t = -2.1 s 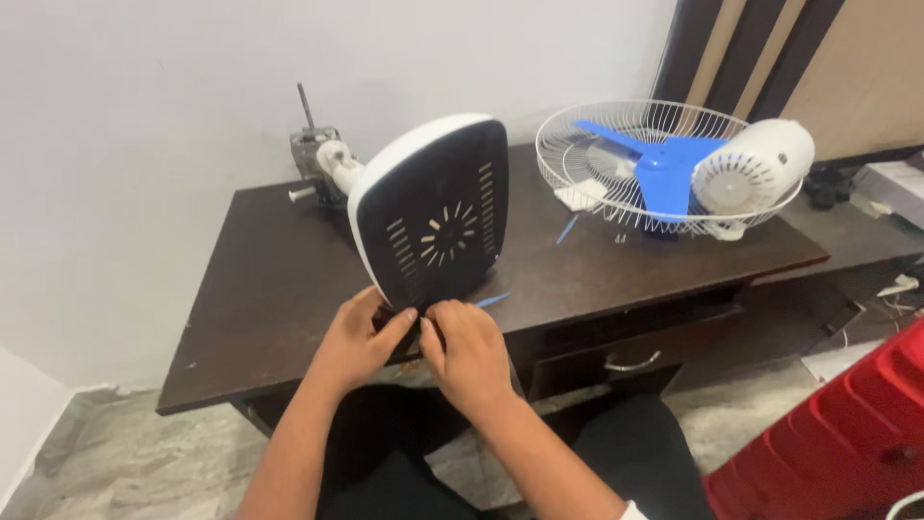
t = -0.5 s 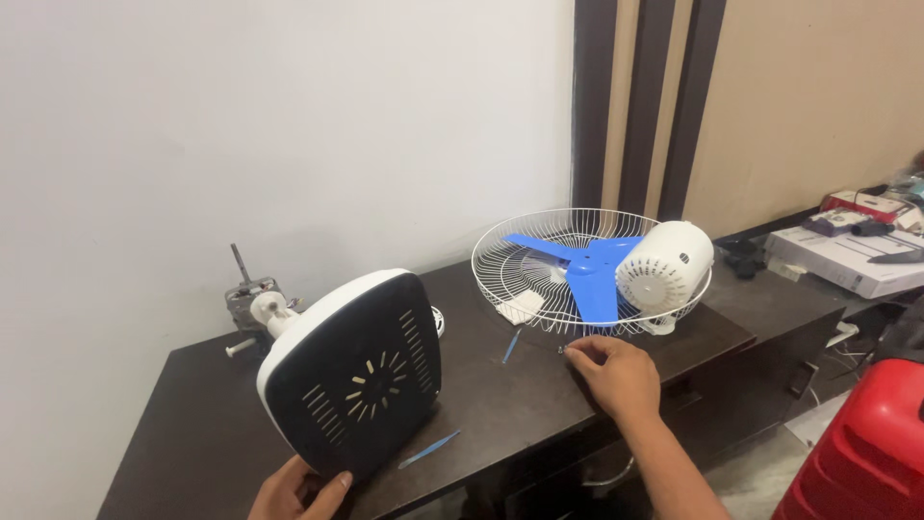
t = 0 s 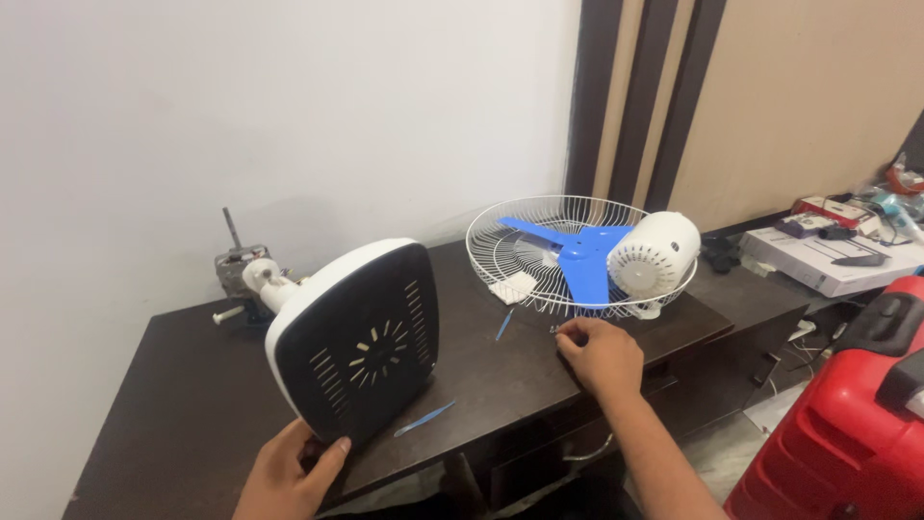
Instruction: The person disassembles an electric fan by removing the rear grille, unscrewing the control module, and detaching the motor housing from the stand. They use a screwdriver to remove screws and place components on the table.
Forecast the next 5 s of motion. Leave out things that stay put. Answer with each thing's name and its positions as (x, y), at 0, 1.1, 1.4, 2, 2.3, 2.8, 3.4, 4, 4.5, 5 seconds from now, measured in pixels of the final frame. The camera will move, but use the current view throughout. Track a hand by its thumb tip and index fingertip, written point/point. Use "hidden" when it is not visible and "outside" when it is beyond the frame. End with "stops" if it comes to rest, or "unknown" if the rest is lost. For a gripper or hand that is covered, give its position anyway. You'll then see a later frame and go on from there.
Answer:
white fan stand with motor: (293, 303) (289, 302) (291, 302) (288, 302) (281, 296) (278, 299) stops
black vented base cover: (368, 350) (365, 345) (366, 345) (367, 348) (362, 350) (356, 352) (355, 351) (357, 351) (357, 354) (350, 357)
left hand: (346, 440)/(340, 427) (348, 432)/(339, 428) (342, 433)/(338, 422) (325, 434)/(288, 390) (323, 437)/(316, 410) (325, 438)/(322, 413) (323, 440)/(321, 416) (325, 439)/(321, 419) (326, 436)/(318, 417) (324, 437)/(314, 420)
right hand: (558, 338)/(563, 333) (556, 344)/(555, 338) (527, 379)/(523, 368) (538, 362)/(538, 350) (558, 348)/(551, 334) (556, 347)/(550, 333) (558, 347)/(556, 338) stops

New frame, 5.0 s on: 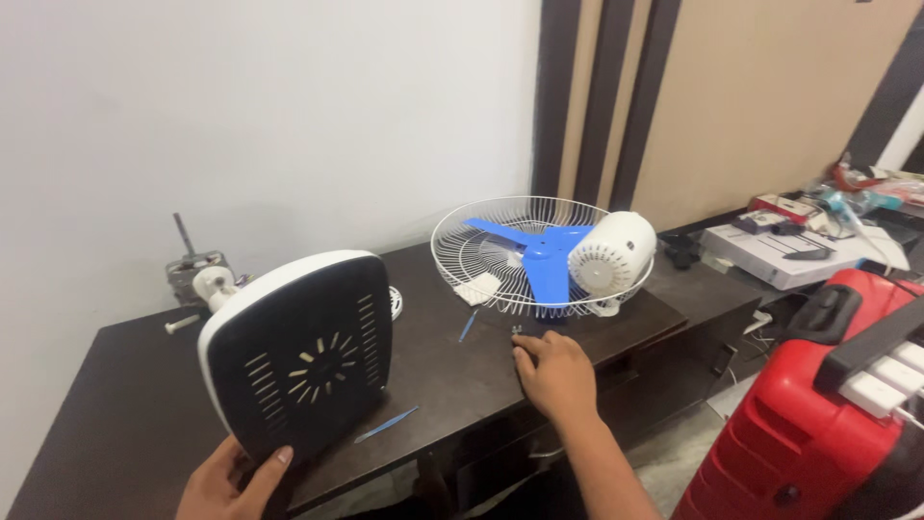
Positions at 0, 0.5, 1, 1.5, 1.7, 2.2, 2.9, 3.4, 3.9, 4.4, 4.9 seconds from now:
white fan stand with motor: (231, 308) (232, 307) (239, 303) (235, 313) (272, 307) (260, 331) (246, 346) (245, 340) (248, 345) stops
black vented base cover: (312, 364) (315, 366) (321, 354) (312, 356) (345, 338) (337, 383) stops
blue metal-tipped screwdriver tool: (387, 423) (387, 423) (387, 423) (387, 423) (384, 434) (376, 462) (329, 500) (289, 498) (302, 494) (306, 503) (301, 502)
left hand: (284, 447)/(274, 430) (282, 447)/(270, 428) (266, 441)/(248, 389) (240, 407)/(208, 364) (270, 398)/(245, 356) (272, 390)/(269, 342) (287, 440)/(286, 424) (293, 447)/(283, 421) (295, 454)/(290, 435) stops
right hand: (517, 351)/(519, 340) (518, 352)/(520, 341) (525, 354)/(530, 358) (450, 411)/(452, 381) (382, 461)/(382, 419) (383, 467)/(377, 454) (343, 498)/(325, 502) (293, 503)/(290, 513) (309, 500)/(304, 518) (318, 499)/(302, 516) (315, 502)/outside

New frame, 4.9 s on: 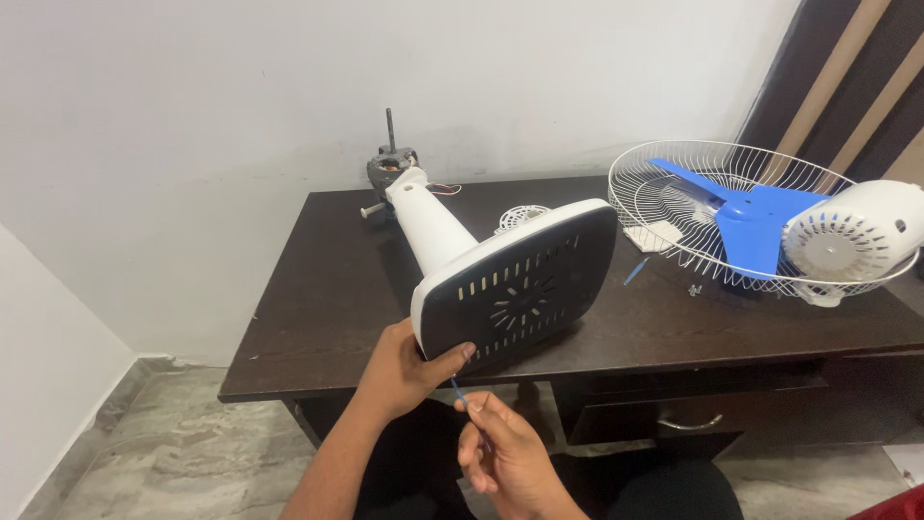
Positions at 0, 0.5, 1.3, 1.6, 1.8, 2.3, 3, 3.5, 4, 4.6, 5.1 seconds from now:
white fan stand with motor: (440, 243) (441, 242) (442, 244) (444, 243) (444, 240) (442, 238) (445, 232) (446, 232) (454, 225) (463, 225) (467, 225)
black vented base cover: (520, 293) (522, 295) (522, 296) (527, 292) (528, 289) (526, 287) (529, 277) (528, 281) (538, 264) (546, 263) (551, 263)
blue metal-tipped screwdriver tool: (461, 394) (463, 393) (467, 391) (483, 407) (486, 405) (474, 389) (477, 381) (499, 406) (492, 355) (502, 352) (504, 355)
left hand: (473, 353)/(465, 337) (471, 351)/(467, 339) (474, 356)/(465, 327) (480, 352)/(470, 324) (477, 352)/(465, 315) (480, 348)/(472, 334) (479, 342)/(469, 323) (480, 343)/(467, 323) (496, 328)/(479, 314) (481, 352)/(485, 315) (490, 347)/(488, 315)
right hand: (478, 400)/(458, 409) (478, 401)/(459, 407) (467, 404)/(475, 406) (485, 388)/(477, 408) (485, 390)/(484, 407) (476, 396)/(478, 404) (476, 389)/(480, 396) (477, 382)/(477, 384) (500, 364)/(501, 360) (518, 357)/(523, 354) (512, 362)/(520, 371)

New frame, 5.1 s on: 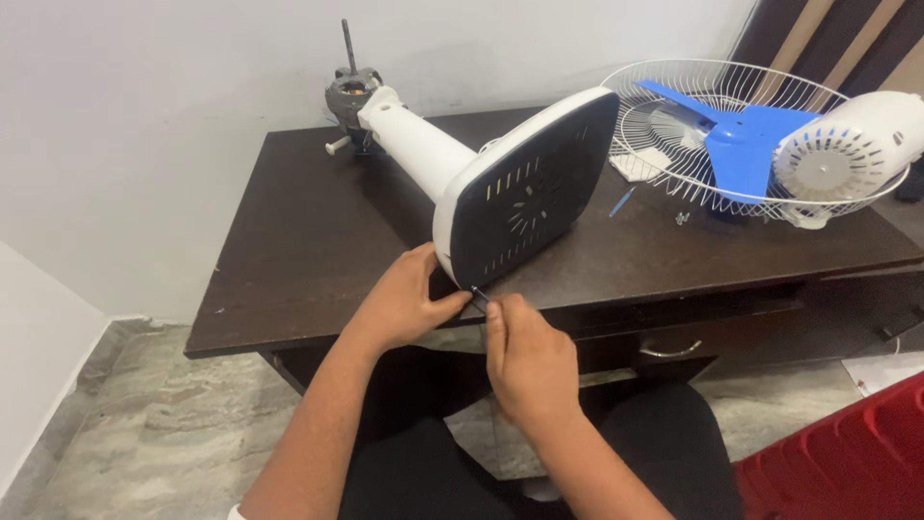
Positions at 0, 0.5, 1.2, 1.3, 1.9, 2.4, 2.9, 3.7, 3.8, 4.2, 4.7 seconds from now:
right hand: (493, 308)/(502, 317) (502, 306)/(504, 314) (492, 310)/(498, 303) (492, 315)/(496, 307) (512, 300)/(509, 277) (481, 294)/(491, 289) (477, 293)/(491, 289) (479, 292)/(490, 285) (483, 294)/(492, 288) (482, 297)/(494, 289) (491, 303)/(500, 292)

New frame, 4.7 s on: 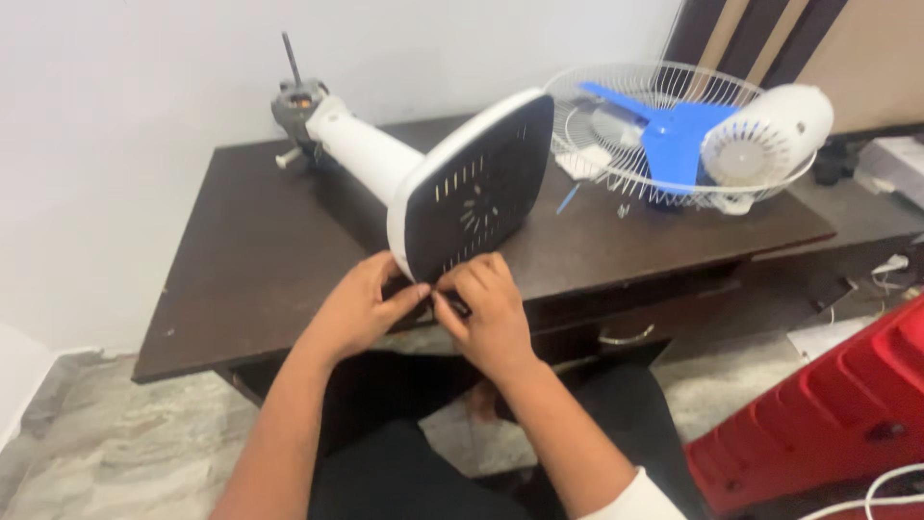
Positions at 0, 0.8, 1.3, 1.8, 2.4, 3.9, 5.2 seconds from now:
white fan stand with motor: (388, 166) (389, 207) (390, 193) (395, 198) (397, 188) (341, 197) (336, 185)
black vented base cover: (478, 198) (464, 243) (468, 230) (471, 234) (479, 226) (393, 267) (425, 290)
small silver screw: (433, 287) (640, 246) (640, 229) (641, 231) (642, 232) hidden hidden
left hand: (425, 292)/(422, 267) (423, 307)/(426, 273) (416, 307)/(414, 272) (423, 304)/(419, 274) (427, 307)/(426, 276) (319, 325)/(271, 304) (372, 336)/(333, 307)
right hand: (439, 299)/(445, 289) (655, 253)/(655, 244) (643, 234)/(649, 232) (646, 236)/(656, 234) (647, 238)/(648, 233) (513, 238)/(504, 246) (488, 290)/(512, 244)

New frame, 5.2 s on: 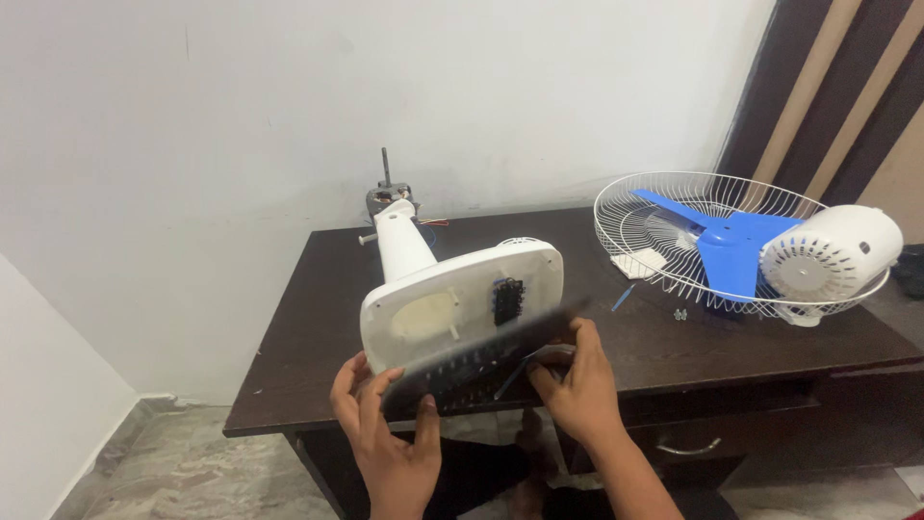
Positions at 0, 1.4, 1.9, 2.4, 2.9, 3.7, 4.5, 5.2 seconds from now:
white fan stand with motor: (416, 269) (411, 280) (417, 276) (417, 280) (418, 274) (424, 260) (443, 237) (462, 249)
black vented base cover: (481, 364) (496, 390) (702, 235) (672, 263) (668, 253) stops
left hand: (431, 400)/(402, 371) (437, 405)/(363, 379) (422, 410)/(347, 379) (432, 411)/(366, 373) (393, 394)/(321, 358) (371, 360)/(347, 327) (456, 322)/(415, 283) (473, 328)/(450, 300)
right hand: (536, 368)/(561, 328) (550, 368)/(550, 351) (637, 315)/(626, 310) (630, 308)/(627, 305) (647, 289)/(609, 290) (563, 310)/(554, 294) (546, 327)/(537, 312) (520, 386)/(525, 359)

